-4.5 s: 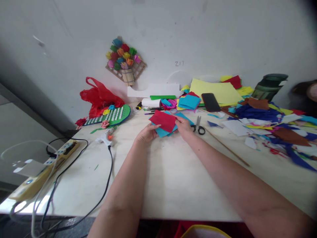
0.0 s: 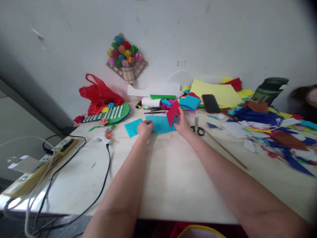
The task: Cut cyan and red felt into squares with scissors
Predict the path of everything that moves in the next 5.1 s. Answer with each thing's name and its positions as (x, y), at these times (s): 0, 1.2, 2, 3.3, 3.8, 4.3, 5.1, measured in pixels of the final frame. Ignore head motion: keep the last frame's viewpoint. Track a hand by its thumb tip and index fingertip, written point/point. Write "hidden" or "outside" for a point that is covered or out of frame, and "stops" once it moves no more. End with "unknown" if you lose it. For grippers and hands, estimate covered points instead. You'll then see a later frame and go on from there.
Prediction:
red felt square: (173, 113) (192, 106) (173, 119) (178, 108) (160, 117) (162, 123) (158, 120)
long creased cyan felt strip: (162, 124) (168, 124) (164, 124) (171, 124) (176, 121) stops
left hand: (153, 123)/(152, 122) (159, 124)/(157, 121) (159, 123)/(157, 118) (155, 125)/(156, 122) unknown
right hand: (174, 122)/(178, 107) (182, 117)/(193, 101) (177, 128)/(174, 110) (177, 118)/(179, 99) (167, 127)/(168, 112) (167, 129)/(168, 115) (163, 127)/(165, 110)

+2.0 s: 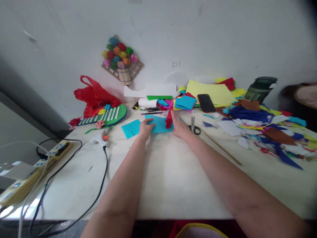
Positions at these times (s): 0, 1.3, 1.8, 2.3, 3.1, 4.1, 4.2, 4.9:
red felt square: (169, 119) (174, 108) (157, 118) (160, 124) (155, 121) (158, 129) stops
long creased cyan felt strip: (160, 124) (168, 124) (170, 122) stops
right hand: (174, 128)/(171, 110) (174, 118)/(175, 99) (164, 128)/(164, 112) (164, 129)/(164, 115) (160, 127)/(162, 111) (168, 127)/(163, 123) stops

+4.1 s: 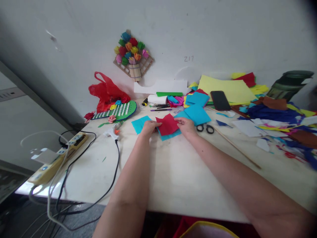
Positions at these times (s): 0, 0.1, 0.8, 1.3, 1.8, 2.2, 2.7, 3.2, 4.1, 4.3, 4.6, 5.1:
left hand: (163, 123)/(160, 124) (163, 123)/(160, 123) (162, 123)/(160, 119) (161, 125)/(157, 114) (159, 127)/(161, 118) (158, 127)/(161, 120) (157, 126)/(159, 118) (156, 126)/(157, 116) (153, 125)/(151, 119) stops
right hand: (178, 124)/(173, 120) (177, 124)/(173, 120) (179, 125)/(172, 121) (178, 126)/(171, 123) (178, 127)/(171, 123) (169, 132)/(163, 129) (165, 135)/(162, 131) (164, 134)/(162, 133) (165, 134)/(165, 136) (165, 133)/(164, 135) (164, 134)/(162, 135) (163, 135)/(160, 135)

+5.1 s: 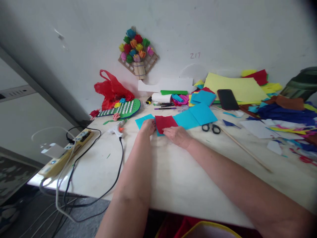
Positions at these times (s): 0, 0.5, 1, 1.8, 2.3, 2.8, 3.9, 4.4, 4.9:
right hand: (167, 133)/(163, 134) (167, 134)/(163, 135) (166, 135)/(163, 136) (163, 133)/(163, 123) (162, 134)/(161, 126) unknown

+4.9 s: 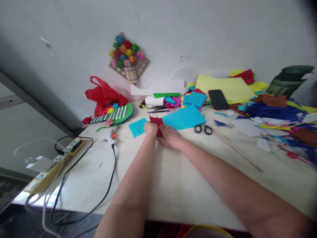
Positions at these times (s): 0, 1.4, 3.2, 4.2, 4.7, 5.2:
black-handled scissors: (203, 127) (203, 127) hidden (189, 124) (200, 114) (193, 108)
left hand: (157, 122)/(155, 121) (162, 124)/(160, 124) (162, 118)/(159, 120) (161, 117)/(159, 119) (160, 117)/(158, 118) (158, 115)/(158, 118)

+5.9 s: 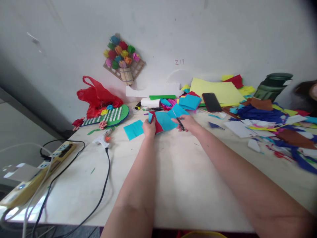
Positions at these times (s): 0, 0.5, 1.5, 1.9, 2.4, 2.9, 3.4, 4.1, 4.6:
black-handled scissors: (179, 123) (183, 132) (170, 133) (169, 131) stops
right hand: (172, 119)/(176, 122) (181, 132)/(182, 137) (165, 130)/(168, 136) (166, 128)/(168, 135) (166, 129)/(167, 136) (165, 129)/(167, 135) (165, 130)/(167, 135) (164, 133)/(168, 137) (163, 132)/(168, 136)

